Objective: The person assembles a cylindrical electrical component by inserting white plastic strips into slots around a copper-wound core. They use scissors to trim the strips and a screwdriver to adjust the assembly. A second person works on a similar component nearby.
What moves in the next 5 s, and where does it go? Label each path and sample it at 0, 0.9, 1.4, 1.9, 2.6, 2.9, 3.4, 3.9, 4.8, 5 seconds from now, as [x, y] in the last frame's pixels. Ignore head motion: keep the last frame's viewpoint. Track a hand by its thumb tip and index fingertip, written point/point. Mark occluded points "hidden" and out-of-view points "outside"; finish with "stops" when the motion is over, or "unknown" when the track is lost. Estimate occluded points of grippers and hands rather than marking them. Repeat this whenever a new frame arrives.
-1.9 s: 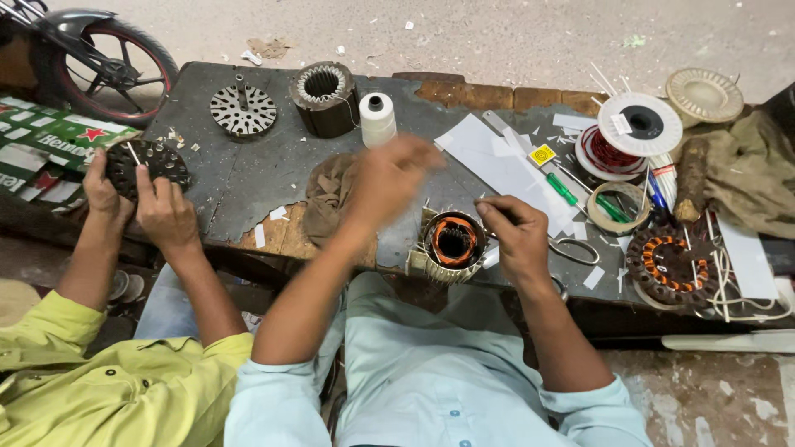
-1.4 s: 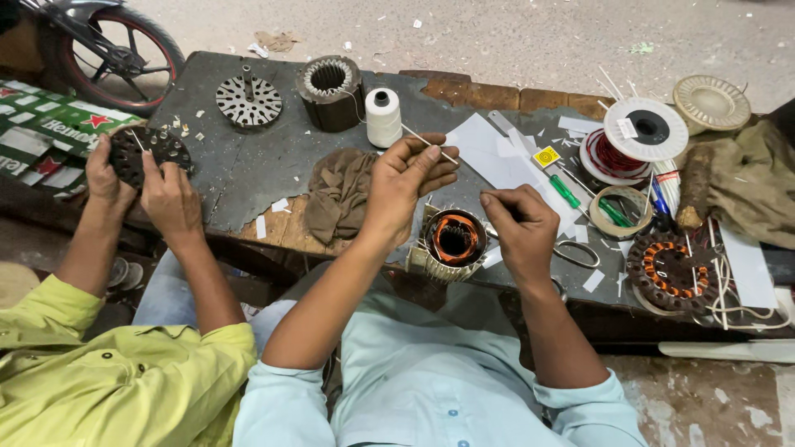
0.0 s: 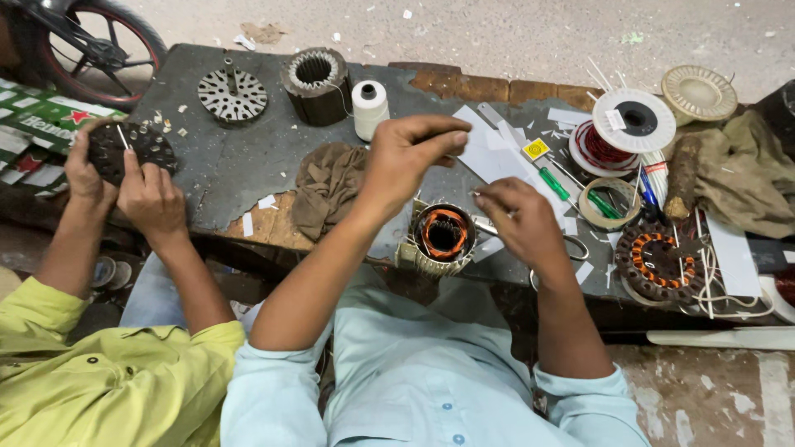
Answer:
finned cylindrical stator with copper windings: [442, 238] [442, 238] [442, 238] [442, 238] [442, 238] [442, 238] [442, 238] [442, 238] [451, 255] [453, 256]
left hand: [459, 138]/[465, 129] [489, 223]/[505, 211] [470, 198]/[466, 193] [470, 182]/[465, 174] [478, 196]/[476, 183] [470, 192]/[473, 193] [498, 239]/[515, 215] [388, 203]/[390, 171] [450, 225]/[455, 210] [457, 218]/[473, 185]
right hand: [479, 199]/[478, 189] [478, 207]/[472, 199] [480, 200]/[474, 193] [479, 201]/[475, 190] [476, 202]/[473, 195] [472, 206]/[471, 197] [487, 210]/[495, 187] [489, 255]/[501, 228] [465, 234]/[466, 216] [467, 233]/[469, 219]

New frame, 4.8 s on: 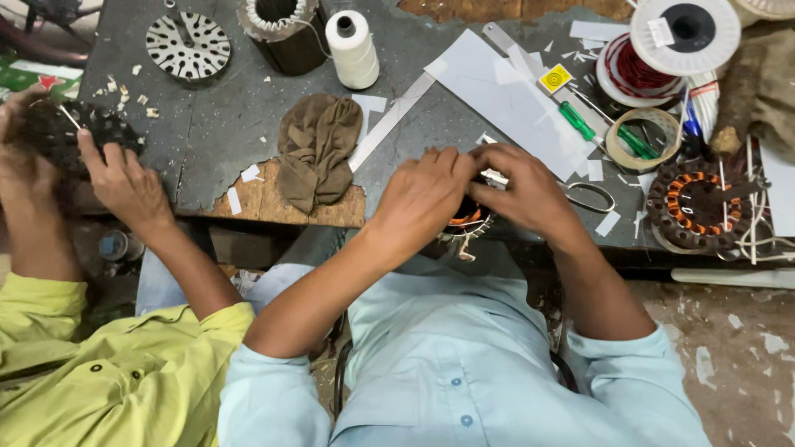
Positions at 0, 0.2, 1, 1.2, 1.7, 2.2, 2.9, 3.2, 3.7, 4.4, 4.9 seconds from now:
large metal scissors: [547, 190] [547, 190] [547, 190] [547, 190] [547, 190] [547, 190] [542, 188] [567, 227] [561, 277] [618, 172] [613, 173]
finned cylindrical stator with copper windings: [460, 217] [462, 216] [455, 211] [452, 210] [453, 205] [453, 180] stops
left hand: [457, 183]/[462, 165] [465, 173]/[482, 133] [449, 178]/[453, 173] [443, 177]/[445, 171] [317, 175]/[314, 159] [378, 207]/[377, 189] [423, 224]/[398, 214] [401, 216]/[384, 201] [659, 155]/[696, 133] [654, 79]/[654, 59] [647, 70]/[653, 62]
right hand: [474, 190]/[475, 169] [477, 188]/[478, 170] [468, 192]/[467, 169] [455, 190]/[456, 172] [454, 184]/[454, 175] [624, 134]/[626, 125] [567, 238]/[563, 212] [570, 278]/[587, 252] [551, 301]/[550, 309] [615, 195]/[596, 211] [604, 206]/[594, 221]

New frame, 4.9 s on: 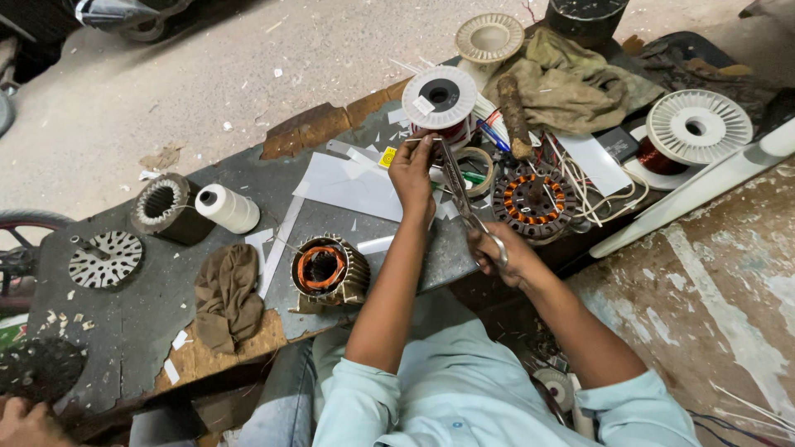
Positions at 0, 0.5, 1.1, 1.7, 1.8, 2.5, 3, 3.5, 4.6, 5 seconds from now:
large metal scissors: [465, 205] [469, 249] [445, 231] stops
thin white insulating sleeve: [421, 139] [454, 286] hidden hidden hidden hidden [249, 373] [203, 389] [189, 398] [187, 398]
left hand: [426, 132]/[429, 125] [454, 288]/[461, 279] [311, 322]/[297, 310] [315, 308]/[296, 290] [311, 305]/[295, 290] [147, 409]/[153, 406] [264, 375]/[262, 366] [211, 389]/[212, 380] [198, 397]/[202, 384] [198, 398]/[201, 385]
right hand: [469, 234]/[473, 248] [481, 284]/[491, 264] [333, 372]/[324, 361] [305, 366]/[291, 356] [305, 378]/[284, 374] [279, 349]/[271, 340] [252, 373]/[246, 366] [271, 375]/[265, 368] [277, 378]/[275, 374] [280, 377]/[278, 373]

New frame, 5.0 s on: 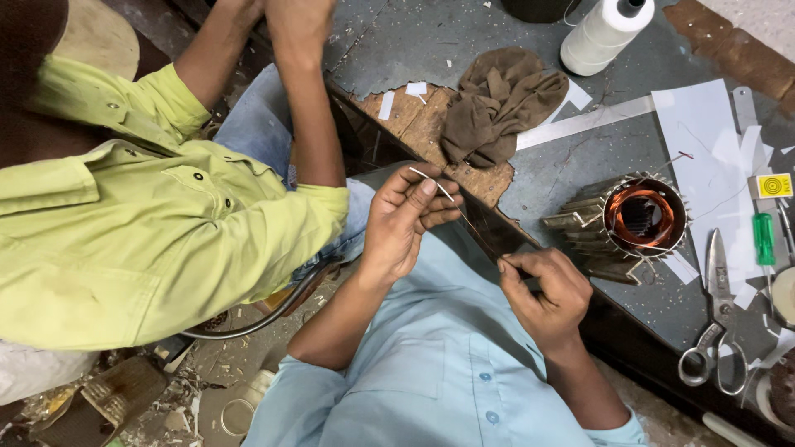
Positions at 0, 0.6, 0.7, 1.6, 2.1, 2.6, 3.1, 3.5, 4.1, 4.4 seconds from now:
thin white insulating sleeve: [432, 183] [497, 236] [511, 234] [638, 219] [638, 219] hidden hidden hidden hidden hidden
left hand: [425, 185]/[434, 175] [436, 231]/[445, 225] [430, 259]/[435, 255] outside [584, 250]/[639, 243] [601, 224]/[622, 220] [625, 227]/[644, 228] [643, 216]/[658, 194] [646, 213]/[663, 194] [633, 219]/[650, 203]
right hand: [504, 259]/[513, 259] [515, 253]/[525, 248] [523, 278]/[532, 280] [529, 270]/[586, 216] [536, 308]/[537, 296] [564, 318]/[566, 308] [561, 311]/[564, 301] [568, 313]/[573, 302] [655, 241]/[659, 226] [660, 242]/[653, 232]

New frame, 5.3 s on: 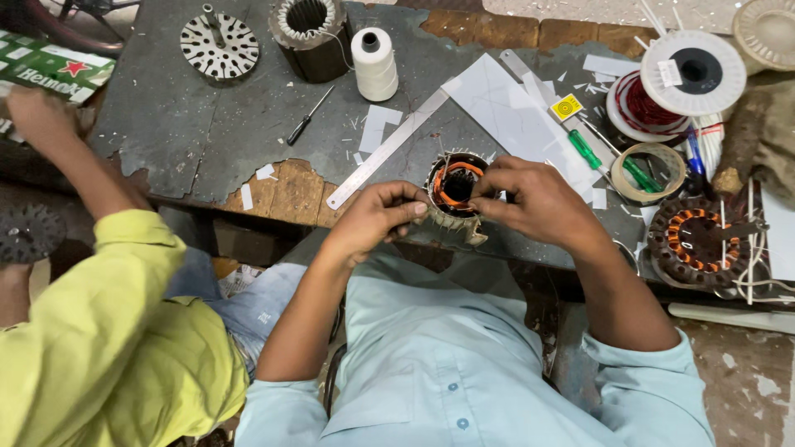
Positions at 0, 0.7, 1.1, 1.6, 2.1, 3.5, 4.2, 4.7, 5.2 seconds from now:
left hand: [425, 206]/[428, 204] [413, 206]/[416, 202] [410, 200]/[411, 192] [417, 197]/[418, 188] [385, 193]/[385, 188] [452, 249]/[460, 241] [451, 252]/[460, 246] [447, 256]/[458, 244] [433, 254]/[447, 242]
right hand: [476, 208]/[476, 195] [474, 207]/[467, 199] [455, 212]/[454, 201] [437, 199]/[432, 187] [478, 201]/[475, 190] [475, 151]/[456, 119] [471, 178]/[458, 168] [460, 209]/[448, 196] [444, 287]/[437, 280]

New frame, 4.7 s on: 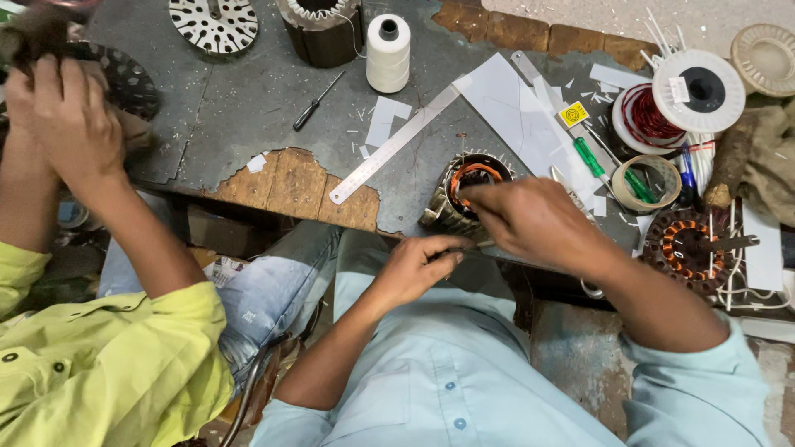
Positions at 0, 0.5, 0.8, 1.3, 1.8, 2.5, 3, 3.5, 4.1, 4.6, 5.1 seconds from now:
large metal scissors: [584, 217] [584, 217] [584, 217] [584, 217] [584, 217] [596, 230] [528, 345] [482, 309] [523, 315] [549, 330] [447, 277]
left hand: [457, 257]/[467, 245] [442, 254]/[457, 243] [448, 257]/[456, 242] [449, 249]/[460, 235] [450, 242]/[452, 229] [455, 236]/[467, 223] [429, 275]/[426, 271] [402, 249]/[402, 245] [370, 158]/[361, 151] [428, 205]/[427, 177] [382, 207]/[382, 199]
right hand: [481, 212]/[468, 198] [450, 288]/[443, 280] [463, 251]/[459, 243] [455, 260]/[458, 250] [456, 258]/[459, 245] [591, 286]/[594, 266] [514, 363]/[514, 355] [482, 348]/[501, 341] [520, 355]/[528, 340] [534, 370]/[540, 351] [454, 330]/[448, 310]

